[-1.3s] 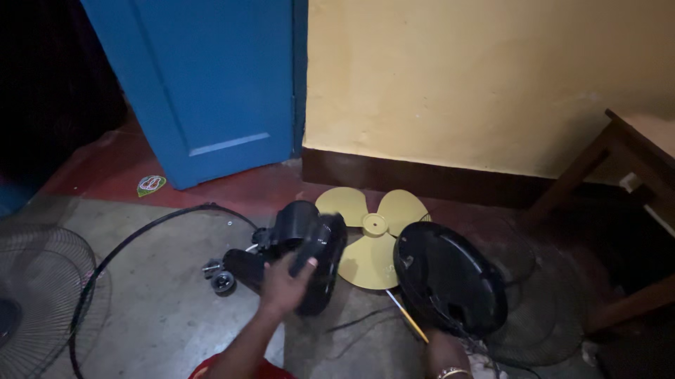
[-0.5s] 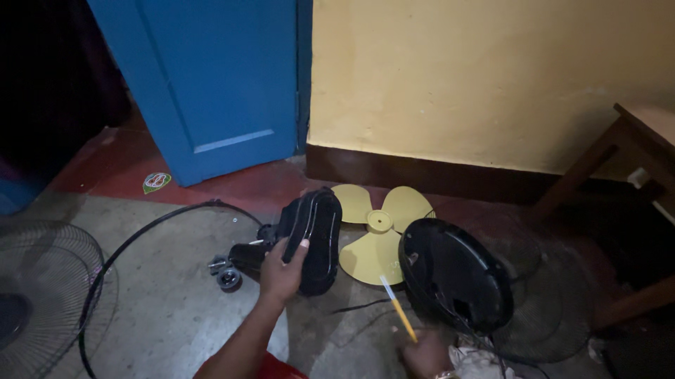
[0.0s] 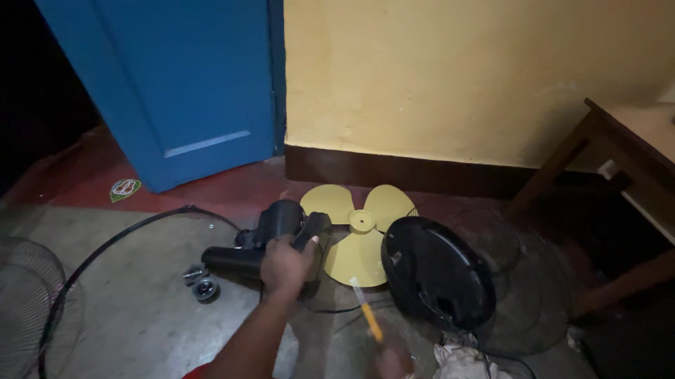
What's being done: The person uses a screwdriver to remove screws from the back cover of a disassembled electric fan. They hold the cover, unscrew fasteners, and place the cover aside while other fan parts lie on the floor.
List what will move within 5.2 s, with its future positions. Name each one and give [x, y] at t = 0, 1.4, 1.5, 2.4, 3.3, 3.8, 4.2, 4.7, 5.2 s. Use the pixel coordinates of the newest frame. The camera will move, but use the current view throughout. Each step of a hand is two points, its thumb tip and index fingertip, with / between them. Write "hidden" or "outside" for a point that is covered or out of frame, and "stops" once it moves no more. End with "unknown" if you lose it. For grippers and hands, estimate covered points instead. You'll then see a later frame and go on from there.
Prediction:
yellow screwdriver with green handle: [374, 326] [380, 322] [383, 324] [392, 309] [383, 307] [405, 298] [414, 294] [399, 280] [375, 324]
left hand: [315, 239]/[291, 238] outside outside/[324, 377] [367, 310]/[366, 316] [389, 355]/[388, 353] [401, 298]/[401, 297] [413, 300]/[412, 298] [366, 288]/[367, 284] [308, 324]/[308, 321]
right hand: [374, 334]/[376, 318] [375, 332]/[386, 355] [374, 330]/[387, 353] [375, 312]/[368, 315] [377, 319]/[378, 319] [404, 311]/[414, 305] [414, 301]/[423, 295] [387, 288]/[387, 289] [371, 346]/[377, 341]

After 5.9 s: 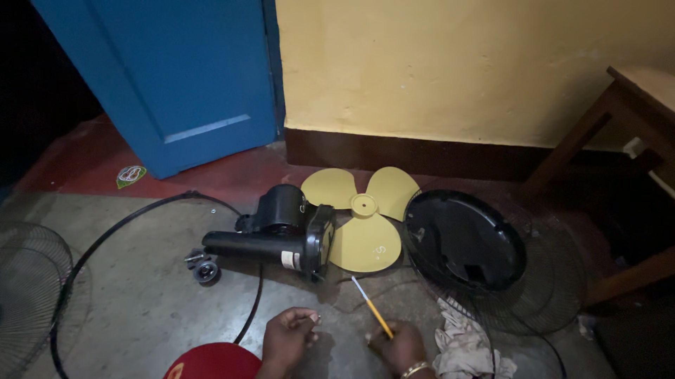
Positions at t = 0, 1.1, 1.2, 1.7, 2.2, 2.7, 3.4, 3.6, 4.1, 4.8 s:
black fan body with oval cover: [278, 237] [284, 232] [283, 230] [302, 215] [259, 216] [229, 211] [227, 211] [227, 210] [234, 210] [237, 210]
yellow screwdriver with green handle: [382, 321] [383, 278] [384, 280] [389, 277] [338, 252] [260, 254] [240, 256] [254, 257] [317, 297] [295, 281]
small silver screw: hidden [352, 285] [353, 287] [357, 287] [300, 260] [237, 258] [232, 257] [230, 257] [240, 256] [241, 257]
left hand: [315, 317]/[316, 315] [338, 214]/[308, 209] [342, 223]/[315, 212] [308, 197]/[296, 205] [240, 214]/[244, 214] [197, 213]/[206, 202] [197, 214]/[206, 204] [196, 213]/[205, 203] [207, 213]/[212, 207] [216, 213]/[221, 206]
right hand: [368, 338]/[377, 339] [358, 292]/[356, 286] [357, 294]/[356, 290] [361, 292]/[361, 286] [307, 270]/[310, 265] [243, 263]/[245, 252] [230, 259]/[236, 247] [240, 264]/[249, 251] [322, 317]/[322, 301] [305, 300]/[311, 283]

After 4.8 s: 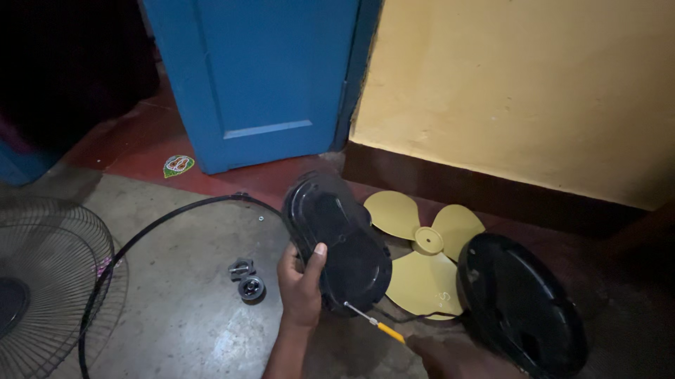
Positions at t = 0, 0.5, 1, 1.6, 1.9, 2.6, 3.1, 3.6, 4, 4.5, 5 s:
black fan body with oval cover: [336, 242] [340, 247] [343, 248] [346, 253] [348, 253] [334, 240] [326, 227] [333, 229] [356, 252] [381, 268] [397, 273]
yellow screwdriver with green handle: [394, 335] [402, 338] [405, 333] [406, 339] [410, 335] [409, 342] [413, 309] [391, 275] [433, 314] hidden hidden
small silver screw: [346, 303] [349, 307] [353, 308] [353, 311] [355, 310] [348, 298] [343, 274] [360, 279] hidden hidden hidden
left hand: [321, 247]/[323, 237] [329, 250]/[328, 243] [337, 252]/[336, 239] [344, 256]/[340, 241] [345, 253]/[341, 240] [323, 240]/[322, 231] [298, 219]/[309, 217] [314, 226]/[322, 224] [375, 256]/[358, 245] [440, 319]/[418, 297] [445, 348]/[435, 312]
right hand: [413, 364]/[410, 339] [422, 359]/[421, 339] [427, 352]/[425, 328] [433, 355]/[439, 346] [434, 365]/[446, 345] [422, 357]/[422, 363] [397, 320]/[398, 316] [372, 295]/[381, 279] [380, 323]/[394, 303] [378, 356]/[376, 342] [387, 360]/[378, 351]

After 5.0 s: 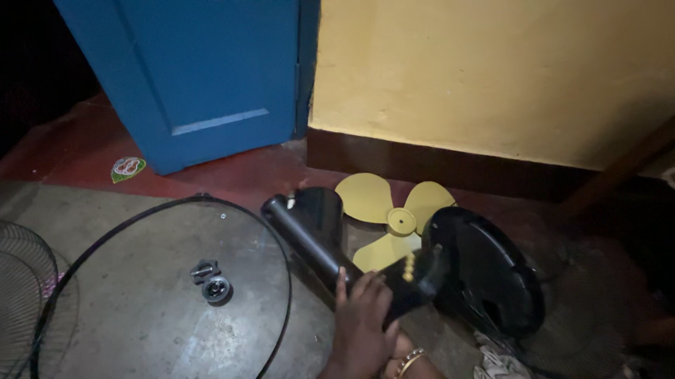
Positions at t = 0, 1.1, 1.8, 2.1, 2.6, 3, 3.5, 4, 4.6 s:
black fan body with oval cover: [348, 256] [259, 217] [251, 216] [247, 220] [245, 215] [247, 215] stops
yellow screwdriver with green handle: hidden [388, 310] [340, 268] [294, 277] [261, 276] [252, 277] [244, 280] [246, 281] [257, 271]
small silver screw: hidden hidden [303, 283] [260, 289] hidden hidden hidden hidden hidden
left hand: [398, 324]/[386, 290] [233, 219]/[243, 216] [217, 219]/[227, 218] [217, 219]/[224, 217] [210, 219]/[221, 210] [213, 219]/[223, 210] [214, 221]/[223, 211] [214, 220]/[224, 215] [219, 222]/[224, 221]
right hand: [354, 341]/[347, 334] [373, 337]/[362, 329] [314, 284]/[311, 279] [267, 288]/[272, 277] [249, 284]/[251, 272] [251, 286]/[245, 277] [254, 288]/[245, 276] [251, 289]/[250, 278] [253, 289]/[253, 281]

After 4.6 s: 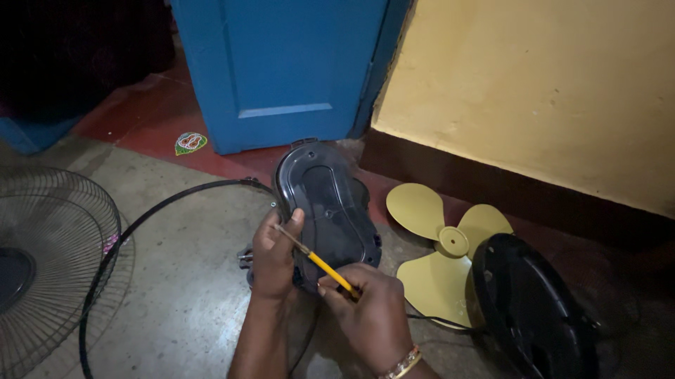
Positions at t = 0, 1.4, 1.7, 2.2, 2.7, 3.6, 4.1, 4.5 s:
yellow screwdriver with green handle: [332, 274] [350, 291] [327, 302] [330, 308] [423, 313] [435, 309] [431, 314] [431, 316]
small silver screw: hidden hidden [320, 279] [322, 280] [323, 274] [337, 275] stops
left hand: [298, 215]/[301, 215] [295, 212]/[300, 208] [298, 210]/[302, 208] [299, 211]/[303, 210] [293, 207]/[299, 211] [308, 208]/[314, 209] [308, 209]/[313, 207] [306, 209]/[311, 204]
right hand: [327, 292]/[328, 284] [357, 312]/[350, 282] [340, 320]/[331, 284] [333, 319]/[336, 274] [450, 345]/[418, 324] [412, 297]/[410, 296] [406, 296]/[403, 295] [408, 296]/[403, 294]

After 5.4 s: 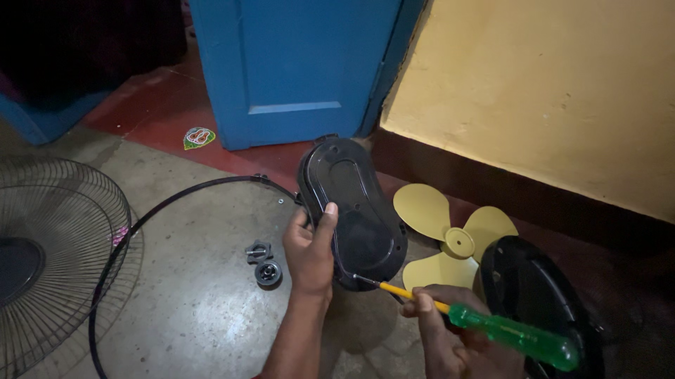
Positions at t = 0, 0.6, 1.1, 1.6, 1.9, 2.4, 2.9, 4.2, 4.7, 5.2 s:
black fan body with oval cover: [351, 213] [360, 217] [361, 229] [358, 219] [351, 216] [364, 228] [382, 237] [396, 219] [395, 241] [398, 273]
yellow screwdriver with green handle: [454, 312] [445, 320] [460, 314] [422, 342] [501, 331] [418, 361] outside hidden hidden hidden
small silver screw: [354, 276] [363, 282] [360, 281] [357, 281] [351, 278] hidden hidden hidden [421, 303] [390, 352]
left hand: [330, 207]/[332, 204] [345, 211]/[344, 210] [346, 219]/[347, 214] [342, 215]/[341, 215] [332, 210]/[333, 211] [367, 224]/[356, 217] [409, 256]/[388, 230] [368, 207]/[367, 209] [374, 228]/[368, 226] [390, 317]/[391, 281]
right hand: [420, 290]/[420, 292] [420, 293]/[420, 297] [440, 299]/[431, 306] [412, 301]/[417, 314] [483, 295]/[470, 305] [445, 330]/[426, 335] [398, 337]/[382, 338] [449, 306]/[405, 316] [439, 298]/[451, 316] [447, 369]/[442, 363]

